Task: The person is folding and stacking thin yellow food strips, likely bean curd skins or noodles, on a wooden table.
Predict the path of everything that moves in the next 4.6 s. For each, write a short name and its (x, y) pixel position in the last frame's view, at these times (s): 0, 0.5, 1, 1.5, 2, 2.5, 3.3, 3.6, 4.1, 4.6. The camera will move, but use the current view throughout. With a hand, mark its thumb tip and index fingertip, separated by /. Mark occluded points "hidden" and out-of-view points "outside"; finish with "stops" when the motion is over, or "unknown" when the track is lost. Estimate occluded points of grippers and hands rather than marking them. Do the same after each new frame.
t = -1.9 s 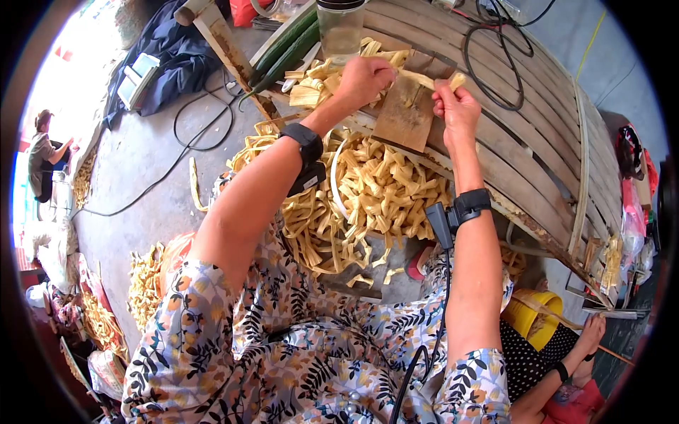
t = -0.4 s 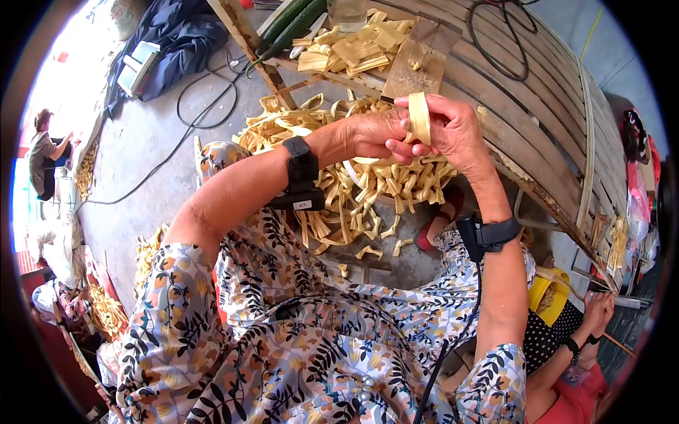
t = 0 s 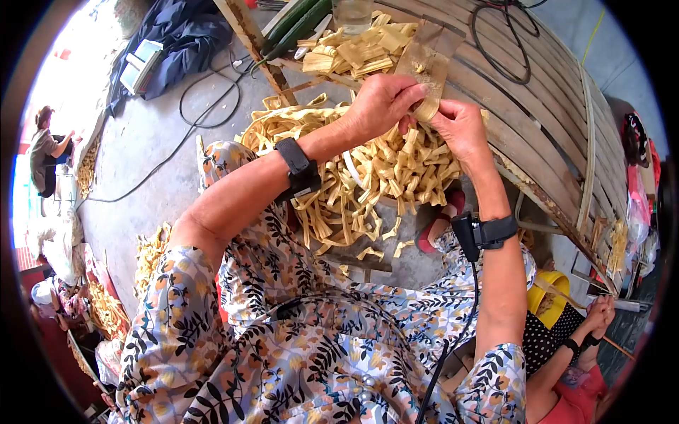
long yellow bean curd strip: (424, 108) (441, 96) (437, 103) (425, 104) (433, 41) (433, 41) (420, 80) (441, 136) (453, 119) (425, 120)
left hand: (423, 94)/(415, 107) (426, 93)/(431, 104) (418, 102)/(418, 121) (410, 100)/(408, 119) (412, 36)/(407, 44) (415, 37)/(410, 45) (414, 90)/(410, 87) (433, 133)/(434, 127) (427, 83)/(435, 92) (426, 119)/(433, 154)
right hand: (419, 109)/(417, 110) (463, 88)/(459, 83) (471, 91)/(468, 93) (442, 99)/(437, 96) (461, 45)/(457, 47) (459, 45)/(456, 50) (454, 102)/(455, 113) (434, 106)/(431, 118) (443, 145)/(430, 139) (418, 123)/(412, 107)

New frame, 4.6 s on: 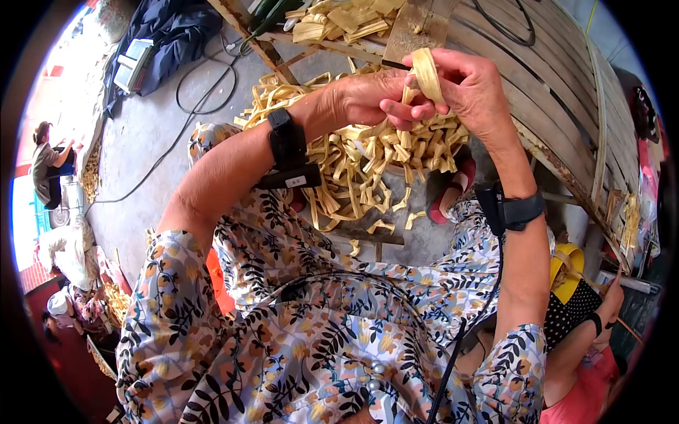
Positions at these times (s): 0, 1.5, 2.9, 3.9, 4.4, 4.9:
long yellow bean curd strip: (425, 74) (425, 71) (405, 1) (428, 65) (437, 106) (506, 79)
left hand: (425, 73)/(438, 112) (421, 64)/(425, 82) (391, 3)/(389, 6) (410, 71)/(414, 68) (414, 109)/(411, 108) (490, 52)/(473, 75)
right hand: (417, 78)/(409, 63) (429, 60)/(427, 59) (469, 23)/(465, 31) (461, 53)/(455, 49) (456, 91)/(455, 95) (536, 113)/(468, 98)

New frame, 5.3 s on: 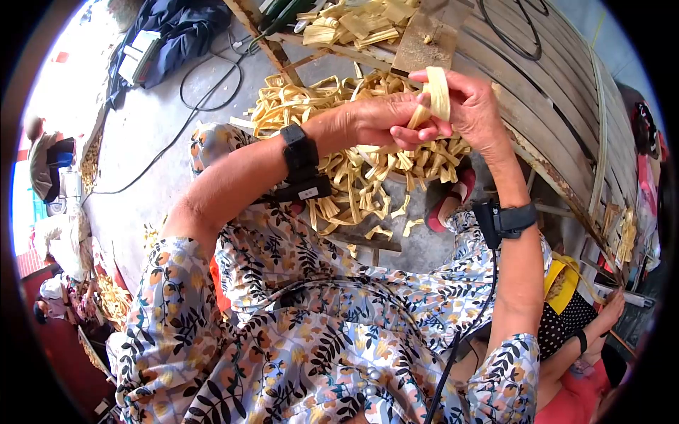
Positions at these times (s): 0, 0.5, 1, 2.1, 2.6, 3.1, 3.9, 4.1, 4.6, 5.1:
long yellow bean curd strip: (437, 93) (434, 84) (449, 74) (444, 81) (432, 82) (440, 15) (422, 23) (435, 49) (352, 117) (515, 40)
left hand: (433, 102)/(441, 130) (427, 72)/(429, 87) (429, 74)/(429, 96) (418, 80)/(408, 97) (414, 77)/(404, 93) (420, 12)/(417, 18) (418, 22)/(424, 40) (423, 51)/(428, 58) (445, 126)/(439, 115) (536, 3)/(514, 27)
right hand: (421, 96)/(415, 79) (427, 84)/(425, 84) (481, 60)/(478, 59) (471, 57)/(456, 65) (451, 73)/(447, 70) (471, 17)/(468, 19) (468, 44)/(458, 56) (455, 83)/(464, 89) (438, 101)/(439, 113) (527, 76)/(517, 67)

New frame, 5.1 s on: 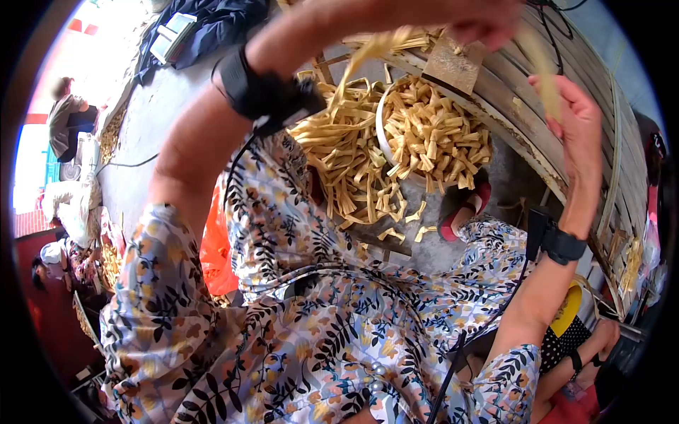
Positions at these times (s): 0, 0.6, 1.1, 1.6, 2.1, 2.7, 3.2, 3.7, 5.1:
long yellow bean curd strip: (536, 55) (458, 103) (456, 94) (472, 82) (451, 91) (474, 29) (466, 23) (444, 28) (469, 99)
left hand: (552, 22)/(534, 41) (453, 108)/(452, 127) (455, 82)/(449, 88) (458, 72)/(454, 94) (449, 86)/(449, 104) (450, 22)/(449, 30) (441, 18)/(436, 24) (429, 32)/(430, 41) (456, 95)/(459, 118)
right hand: (546, 90)/(537, 82) (442, 109)/(439, 90) (446, 93)/(445, 98) (498, 71)/(493, 68) (460, 89)/(457, 82) (508, 41)/(504, 43) (489, 32)/(488, 36) (498, 62)/(490, 78) (462, 94)/(444, 86)

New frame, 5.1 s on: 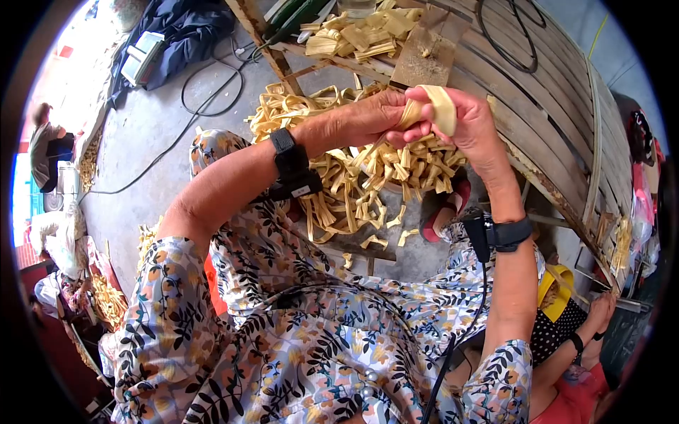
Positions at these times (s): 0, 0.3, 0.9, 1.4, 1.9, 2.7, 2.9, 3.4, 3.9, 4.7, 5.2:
long yellow bean curd strip: (438, 107) (427, 105) (428, 96) (440, 91) (423, 98) (438, 89) (436, 86) (426, 84) (439, 28) (419, 49) (434, 110)
left hand: (424, 105)/(429, 127) (426, 104)/(436, 117) (432, 103)/(414, 97) (421, 90)/(424, 108) (410, 95)/(408, 109) (435, 93)/(438, 111) (436, 95)/(440, 109) (418, 89)/(422, 101) (414, 26)/(413, 35) (409, 54)/(410, 53) (418, 116)/(420, 107)
right hand: (430, 106)/(411, 96) (421, 109)/(423, 93) (425, 103)/(428, 103) (468, 80)/(466, 81) (440, 94)/(434, 89) (449, 76)/(442, 75) (449, 74)/(440, 74) (440, 81)/(434, 79) (472, 37)/(467, 43) (448, 81)/(449, 79) (442, 100)/(440, 102)

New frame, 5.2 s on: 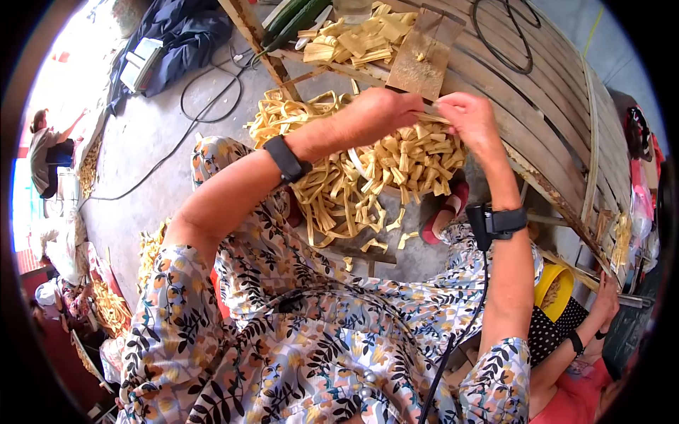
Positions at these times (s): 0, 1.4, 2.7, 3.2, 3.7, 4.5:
long yellow bean curd strip: (430, 114) (422, 97) (415, 103) (427, 54) (434, 30) (396, 51)
left hand: (414, 121)/(415, 111) (411, 81)/(415, 93) (404, 103)/(405, 120) (406, 52)/(403, 59) (418, 29)/(415, 32) (408, 43)/(414, 54)
right hand: (438, 104)/(435, 106) (414, 103)/(414, 95) (428, 92)/(425, 93) (455, 53)/(449, 60) (459, 33)/(456, 40) (457, 60)/(445, 79)

